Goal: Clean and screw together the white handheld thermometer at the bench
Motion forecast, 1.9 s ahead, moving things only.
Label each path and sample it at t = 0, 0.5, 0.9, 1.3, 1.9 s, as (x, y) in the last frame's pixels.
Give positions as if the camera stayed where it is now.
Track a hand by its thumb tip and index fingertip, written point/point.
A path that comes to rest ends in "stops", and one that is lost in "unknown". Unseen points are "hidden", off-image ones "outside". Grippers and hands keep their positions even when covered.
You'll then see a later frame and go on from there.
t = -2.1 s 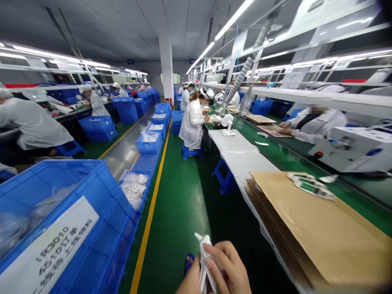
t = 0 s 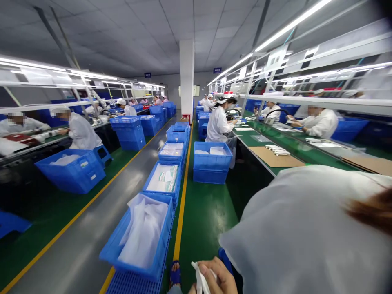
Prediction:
white thermometer body: hidden (189, 166) (199, 136) (206, 130) hidden
white cleaning cloth: (197, 290) (189, 164) (200, 133) (207, 127) (206, 120)

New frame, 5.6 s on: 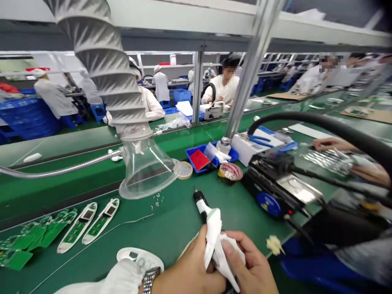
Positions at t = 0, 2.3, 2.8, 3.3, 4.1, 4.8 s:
white thermometer body: (212, 237) hidden hidden hidden (181, 286) (180, 292)
white cleaning cloth: (229, 260) hidden hidden (231, 220) outside outside
right hand: (220, 241)/(216, 240) (224, 137)/(227, 136) (222, 138)/(225, 137) (222, 196)/(221, 197) outside outside

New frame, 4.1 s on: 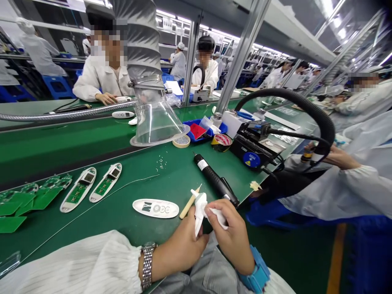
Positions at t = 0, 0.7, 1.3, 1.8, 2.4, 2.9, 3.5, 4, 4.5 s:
white cleaning cloth: (217, 216) (214, 229) (214, 232) (216, 219) (215, 236) (209, 237) (207, 236) (208, 238) (207, 241)
left hand: (208, 235)/(208, 213) (210, 233)/(208, 209) (210, 234)/(209, 209) (208, 241)/(208, 209) (205, 240)/(207, 207) (203, 244)/(205, 206) (205, 241)/(204, 207) (209, 241)/(206, 205) (209, 241)/(206, 206)
right hand: (208, 216)/(204, 216) (208, 215)/(205, 217) (208, 214)/(205, 216) (213, 208)/(210, 210) (211, 217)/(210, 222) (207, 222)/(208, 228) (205, 216)/(208, 223) (208, 222)/(209, 229) (207, 219)/(209, 226)

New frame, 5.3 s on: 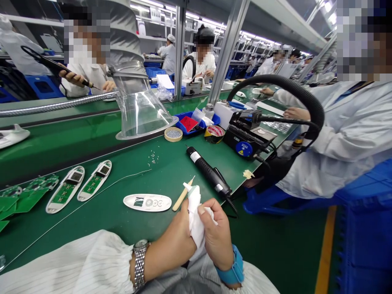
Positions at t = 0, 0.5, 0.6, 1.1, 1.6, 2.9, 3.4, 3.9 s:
white thermometer body: (193, 207) (195, 209) (193, 209) (194, 209) (194, 208) (149, 227) (118, 209) (272, 196)
white cleaning cloth: (200, 223) (200, 229) (198, 228) (198, 230) (199, 228) (237, 140) (227, 155) (227, 155)
white oval thermometer front cover: (147, 203) (147, 203) (147, 203) (147, 203) (147, 203) (147, 203) (148, 195) (329, 189)
left hand: (203, 229)/(199, 201) (206, 232)/(201, 206) (206, 231)/(202, 206) (206, 230)/(201, 200) (207, 230)/(202, 201) (162, 245)/(158, 214) (146, 215)/(139, 204) (310, 222)/(286, 202)
right hand: (199, 207)/(202, 215) (199, 210)/(203, 217) (199, 212)/(202, 218) (199, 210)/(203, 216) (200, 210)/(204, 216) (233, 133)/(238, 128) (155, 205)/(159, 194) (322, 178)/(319, 181)

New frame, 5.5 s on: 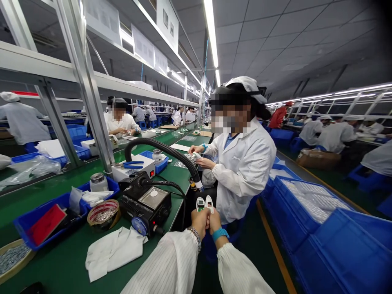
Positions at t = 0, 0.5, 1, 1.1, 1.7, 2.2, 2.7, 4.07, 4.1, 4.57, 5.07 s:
white thermometer body: (200, 207) (152, 268) hidden hidden hidden hidden hidden hidden hidden hidden hidden
white oval thermometer front cover: (209, 206) (215, 255) hidden hidden hidden hidden hidden hidden hidden hidden hidden
black electric screwdriver: (31, 289) (31, 289) (31, 289) (31, 289) (31, 289) (31, 289) (31, 289) (31, 289) (31, 289) outside hidden
right hand: (208, 203)/(206, 204) (219, 240)/(205, 235) unknown

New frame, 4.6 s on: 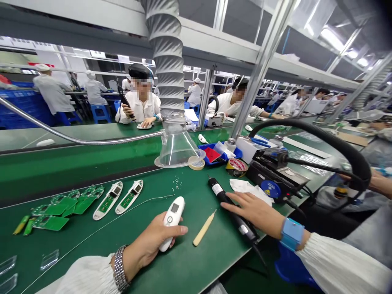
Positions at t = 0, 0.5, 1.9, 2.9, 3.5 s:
white thermometer body: (172, 223) (158, 218) (155, 209) (156, 211) (158, 212)
white oval thermometer front cover: (172, 221) (155, 218) hidden hidden hidden
black electric screwdriver: (232, 210) (285, 195) (192, 180) (219, 208) (221, 207)
left hand: (187, 229)/(180, 219) (163, 214)/(166, 210) (165, 200)/(164, 201) (168, 205)/(166, 202) (169, 203)/(169, 205)
right hand: (243, 205)/(223, 203) (286, 194)/(287, 183) (176, 178)/(183, 170) (221, 203)/(219, 191) (221, 201)/(218, 191)

